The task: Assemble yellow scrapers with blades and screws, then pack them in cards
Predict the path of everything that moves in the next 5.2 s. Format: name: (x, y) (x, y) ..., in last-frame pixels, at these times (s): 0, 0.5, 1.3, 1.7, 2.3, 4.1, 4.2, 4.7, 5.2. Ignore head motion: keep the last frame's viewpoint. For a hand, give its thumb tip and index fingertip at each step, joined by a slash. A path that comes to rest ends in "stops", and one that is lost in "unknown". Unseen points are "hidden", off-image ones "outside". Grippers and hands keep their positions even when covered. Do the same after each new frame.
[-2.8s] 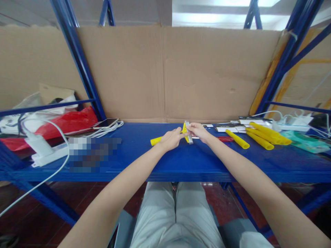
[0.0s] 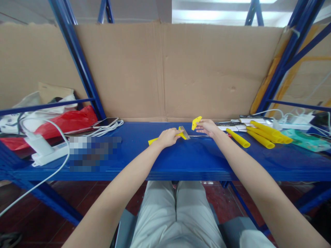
yellow scraper with metal blade: (177, 136) (178, 135) (179, 136) (179, 136) (179, 135) (182, 137) stops
small yellow clamp plate: (196, 123) (187, 128) (184, 133) (185, 132) (185, 132) (187, 136) (187, 135) (189, 136) (190, 137)
left hand: (179, 136)/(183, 131) (179, 137)/(182, 124) (180, 136)/(184, 130) (180, 135)/(183, 133) (180, 136)/(186, 130) (183, 138)/(187, 134) (183, 138)/(187, 134) (185, 138)/(189, 135) (186, 139)/(189, 136)
right hand: (196, 124)/(195, 122) (183, 127)/(191, 129) (183, 131)/(186, 132) (186, 127)/(188, 128) (183, 132)/(187, 132) unknown

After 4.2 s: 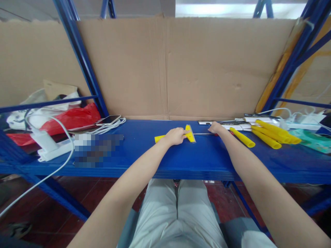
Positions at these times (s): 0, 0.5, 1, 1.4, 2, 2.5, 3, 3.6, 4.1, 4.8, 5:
yellow scraper with metal blade: (184, 136) (186, 136) (187, 136) (187, 136) (186, 137) (186, 135) (185, 135) (184, 135) (181, 130) (177, 132) (176, 133)
small yellow clamp plate: (190, 134) (192, 134) (192, 135) (192, 135) (192, 135) (192, 133) (190, 132) (189, 132) (187, 127) (184, 125) (183, 125)
left hand: (185, 136)/(189, 132) (187, 137)/(191, 133) (188, 137)/(192, 135) (188, 137)/(191, 135) (188, 137)/(191, 135) (187, 135)/(190, 132) (185, 135)/(188, 129) (183, 135)/(186, 129) (180, 130)/(185, 126) unknown
right hand: (209, 130)/(210, 128) (194, 123)/(194, 127) (192, 128)/(191, 130) (191, 129)/(190, 131) (191, 129)/(191, 130) (193, 126)/(193, 123) (188, 134)/(190, 133) (188, 133)/(189, 133) (189, 123)/(190, 128) (216, 128)/(213, 126) (215, 130)/(213, 128)

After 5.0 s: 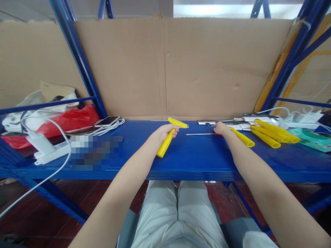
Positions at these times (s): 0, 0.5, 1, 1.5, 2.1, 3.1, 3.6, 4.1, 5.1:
right hand: (215, 130)/(212, 128) (215, 129)/(210, 128) (213, 127)/(212, 128) (212, 128)/(210, 128) (213, 129)/(211, 127) (207, 127)/(204, 128) (196, 121)/(195, 119) (184, 124)/(186, 122) (183, 127)/(183, 123)

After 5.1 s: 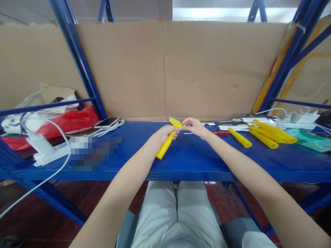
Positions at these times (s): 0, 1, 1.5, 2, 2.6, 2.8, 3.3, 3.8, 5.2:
yellow scraper with metal blade: (172, 135) (168, 131) (165, 133) stops
small yellow clamp plate: (176, 123) (174, 120) (169, 122) (170, 124) (168, 126) stops
red-handled screwdriver: (214, 133) (214, 133) (214, 133) (210, 131) (204, 128) stops
left hand: (181, 130)/(180, 128) (178, 125)/(177, 124) (174, 128)/(171, 126) (173, 129)/(171, 127) (170, 131)/(170, 129) stops
right hand: (182, 128)/(182, 124) (178, 124)/(181, 124) (201, 128)/(202, 124) unknown

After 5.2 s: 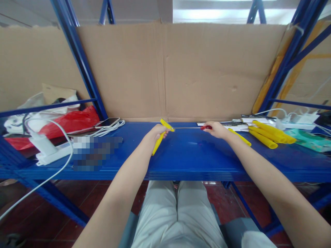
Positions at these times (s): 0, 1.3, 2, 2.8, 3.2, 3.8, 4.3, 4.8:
red-handled screwdriver: (202, 128) (197, 131) (197, 132) (196, 133) (197, 134) stops
right hand: (203, 129)/(202, 129) (198, 132)/(200, 132) (197, 134)/(198, 134) (196, 135)/(198, 135) (197, 136)/(199, 136) (195, 138)/(200, 137) stops

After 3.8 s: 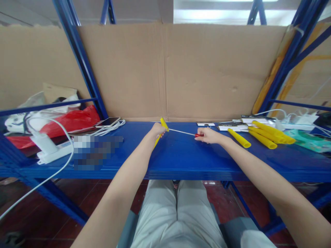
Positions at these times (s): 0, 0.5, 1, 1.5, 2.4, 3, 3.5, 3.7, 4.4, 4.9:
right hand: (196, 138)/(200, 137) (196, 137)/(200, 136) (195, 139)/(199, 138) (195, 137)/(200, 140) (195, 135)/(198, 133) (198, 135)/(198, 132) (198, 135)/(199, 133) (200, 133)/(199, 128) (197, 133)/(199, 132) (198, 135)/(199, 134)

